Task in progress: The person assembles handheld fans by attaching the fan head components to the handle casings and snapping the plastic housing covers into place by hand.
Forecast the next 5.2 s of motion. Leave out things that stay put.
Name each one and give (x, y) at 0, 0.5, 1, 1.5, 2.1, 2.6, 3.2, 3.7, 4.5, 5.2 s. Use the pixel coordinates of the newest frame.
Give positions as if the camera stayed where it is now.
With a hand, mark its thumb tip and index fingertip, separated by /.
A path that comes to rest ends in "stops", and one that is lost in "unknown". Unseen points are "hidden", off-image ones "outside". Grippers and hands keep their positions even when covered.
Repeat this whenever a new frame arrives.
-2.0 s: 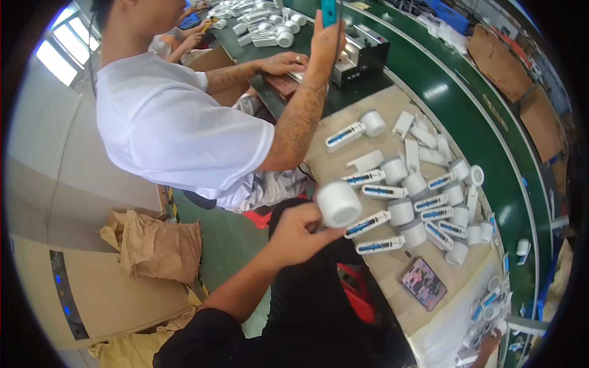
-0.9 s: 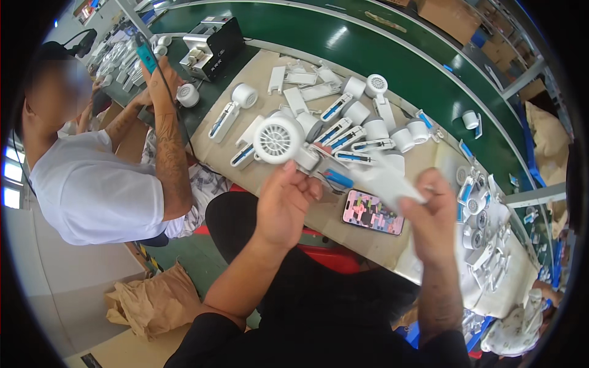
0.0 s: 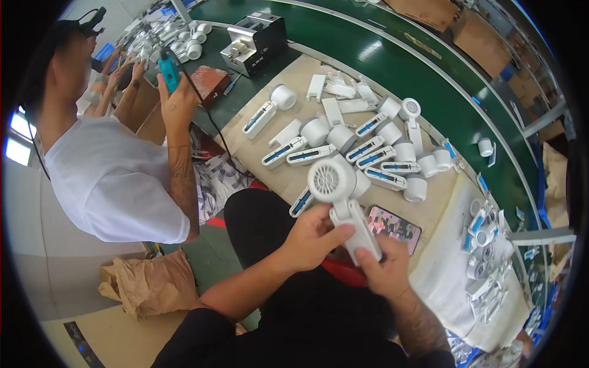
white handheld fan: (341, 198) (300, 43) (297, 63) (298, 69) stops
white handheld fan: (487, 150) (487, 150) (487, 150) (474, 123) (419, 292) (389, 230) (441, 211) (432, 221) (321, 239) (355, 185)
white plastic handle cover: (359, 234) (293, 55) (287, 67) (287, 77) stops
left hand: (346, 227)/(352, 210) (300, 66)/(292, 57) (297, 70)/(291, 54) (261, 235)/(263, 229) (355, 239)/(384, 264) (360, 230)/(370, 221) (413, 224)/(416, 221) (417, 240)/(421, 235) (352, 264)/(353, 236) (370, 194)/(383, 190)
right hand: (351, 254)/(358, 251) (411, 279)/(414, 276) (492, 173)/(493, 160) (481, 143)/(476, 126) (448, 262)/(460, 203) (395, 249)/(404, 194) (450, 223)/(464, 175) (453, 231)/(450, 191) (505, 243)/(505, 241) (507, 220)/(514, 204)

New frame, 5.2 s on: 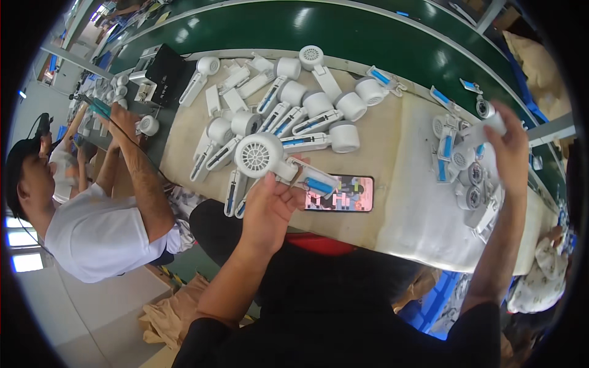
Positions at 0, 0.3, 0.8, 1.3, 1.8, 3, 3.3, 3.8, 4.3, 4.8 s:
white handheld fan: (276, 163) (290, 160) (277, 161) (267, 171) (254, 166) (187, 133) stops
white handheld fan: (480, 100) (480, 100) (480, 100) (480, 100) (480, 100) (462, 79) (451, 82) (373, 193) (361, 183) (368, 166)
white plastic handle cover: (486, 132) (340, 177) (316, 184) (298, 198) (280, 191) (185, 148) stops
left hand: (266, 173)/(294, 159) (272, 167)/(305, 151) (295, 177)/(298, 158) (278, 184)/(289, 172) (251, 182)/(277, 157) (190, 194)/(187, 193) (226, 178)/(244, 176) (341, 166)/(350, 147) (328, 170)/(339, 156) (340, 185)/(358, 176)
right hand: (485, 131)/(487, 108) (361, 192)/(373, 183) (330, 205)/(339, 190) (315, 219)/(330, 215) (304, 217)/(322, 208) (460, 85)/(469, 85) (463, 104)/(461, 75) (423, 182)/(385, 169) (384, 208)/(388, 144) (382, 207)/(398, 118)

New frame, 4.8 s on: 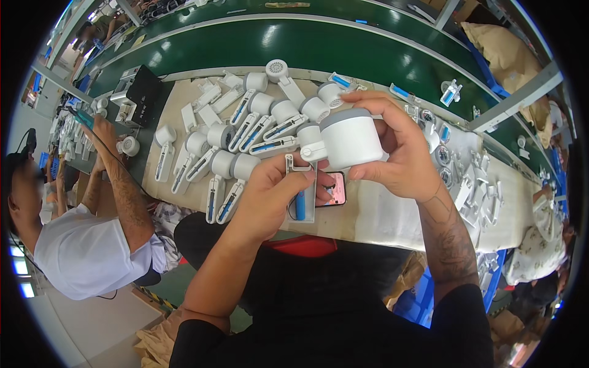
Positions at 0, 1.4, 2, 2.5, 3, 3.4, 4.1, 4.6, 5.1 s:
white handheld fan: (331, 152) (344, 176) (356, 170) (353, 173) (255, 192) (259, 165) (290, 149) (294, 153) (278, 152)
white plastic handle cover: hidden hidden hidden hidden hidden (462, 194) (462, 179) (327, 170) (320, 175)
left hand: (309, 173)/(324, 164) (342, 209)/(344, 202) (344, 177)/(354, 190) (342, 181)/(346, 193) (263, 204)/(258, 185) (259, 173)/(265, 159) (279, 157)/(300, 143) (288, 170)/(307, 152) (294, 170)/(298, 146)
right hand: (347, 181)/(351, 106) (341, 180)/(343, 152) (348, 143)/(348, 166) (340, 154)/(352, 164) (460, 149)/(465, 150) (458, 193)/(470, 188) (455, 172)/(457, 165) (328, 188)/(331, 149) (327, 200)/(331, 192)

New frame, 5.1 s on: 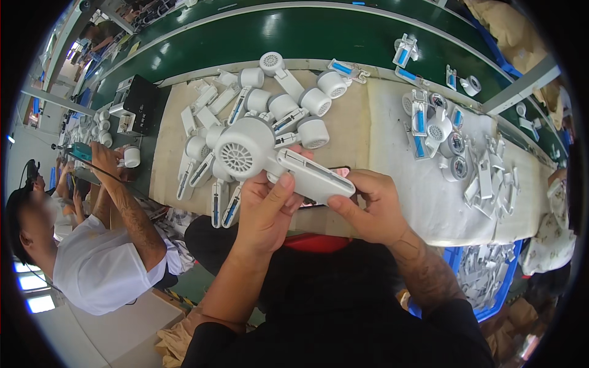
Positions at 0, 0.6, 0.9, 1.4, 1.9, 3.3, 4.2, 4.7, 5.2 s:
white handheld fan: (267, 158) (146, 137) (171, 146) (169, 152) stops
white handheld fan: (405, 50) (405, 50) (384, 35) (300, 88) (307, 183) (316, 152) (331, 168) (329, 154) (332, 159)
white plastic handle cover: (315, 178) (140, 152) (169, 162) (167, 167) stops
left hand: (287, 175)/(291, 147) (152, 153)/(148, 152) (171, 156)/(165, 155) (305, 152)/(287, 113) (283, 149)/(315, 150) (318, 179)/(327, 165) (338, 207)/(342, 187) (326, 181)/(332, 166) (328, 183)/(335, 171)
right hand: (327, 203)/(332, 193) (401, 47)/(416, 42) (381, 47)/(398, 37) (330, 119)/(336, 85) (326, 208)/(308, 150) (346, 161)/(334, 103) (346, 175)/(314, 132) (336, 179)/(320, 99) (345, 162)/(322, 100)

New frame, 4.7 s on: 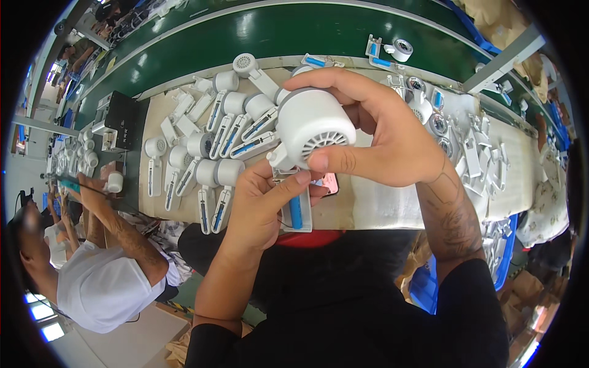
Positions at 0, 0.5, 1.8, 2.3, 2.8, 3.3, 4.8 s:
white handheld fan: (306, 147) (308, 153) (248, 171) (236, 164) (263, 150) (255, 148) (141, 160)
white handheld fan: (392, 49) (392, 49) (392, 49) (392, 49) (392, 49) (392, 49) (298, 131)
white plastic handle cover: hidden hidden hidden (482, 152) (307, 174) (297, 170) (141, 175)
left hand: (306, 175)/(312, 160) (308, 177)/(315, 163) (263, 186)/(267, 168) (242, 171)/(253, 158) (254, 158)/(286, 140) (274, 165)/(276, 148) (224, 133)/(273, 140)
right hand: (314, 171)/(290, 94) (321, 153)/(292, 94) (377, 112)/(372, 88) (477, 151)/(482, 151) (322, 183)/(322, 171) (299, 191)/(302, 186) (336, 137)/(309, 90)

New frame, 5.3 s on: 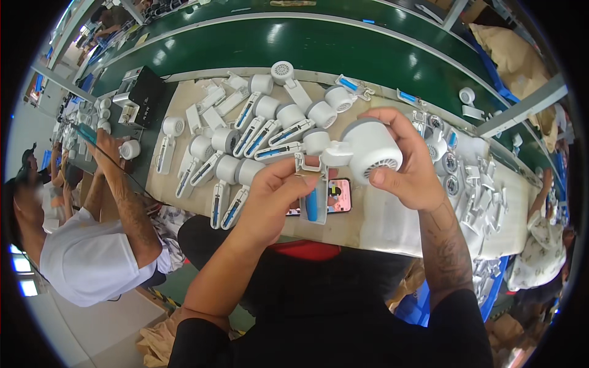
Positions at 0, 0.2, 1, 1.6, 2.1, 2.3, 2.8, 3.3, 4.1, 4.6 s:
white handheld fan: (350, 158) (343, 154) (344, 177) (278, 172) (246, 199) (260, 208) (242, 144) (207, 168) (161, 116) (183, 128)
white plastic handle cover: hidden hidden hidden hidden hidden (471, 170) (312, 149) (229, 183) (165, 129) (181, 142)
left hand: (310, 176)/(323, 162) (321, 186)/(334, 166) (349, 212)/(350, 198) (277, 190)/(289, 179) (254, 212)/(250, 194) (270, 221)/(263, 199) (238, 161)/(253, 149) (213, 186)/(217, 167) (169, 135)/(164, 130) (187, 149)/(174, 143)
right hand: (370, 173)/(362, 115) (363, 179)/(348, 103) (360, 186)/(335, 141) (424, 107)/(409, 90) (474, 185)/(470, 168) (470, 176)/(469, 163) (332, 168)/(329, 125) (241, 206)/(239, 170) (397, 170)/(406, 188) (402, 183)/(408, 199)

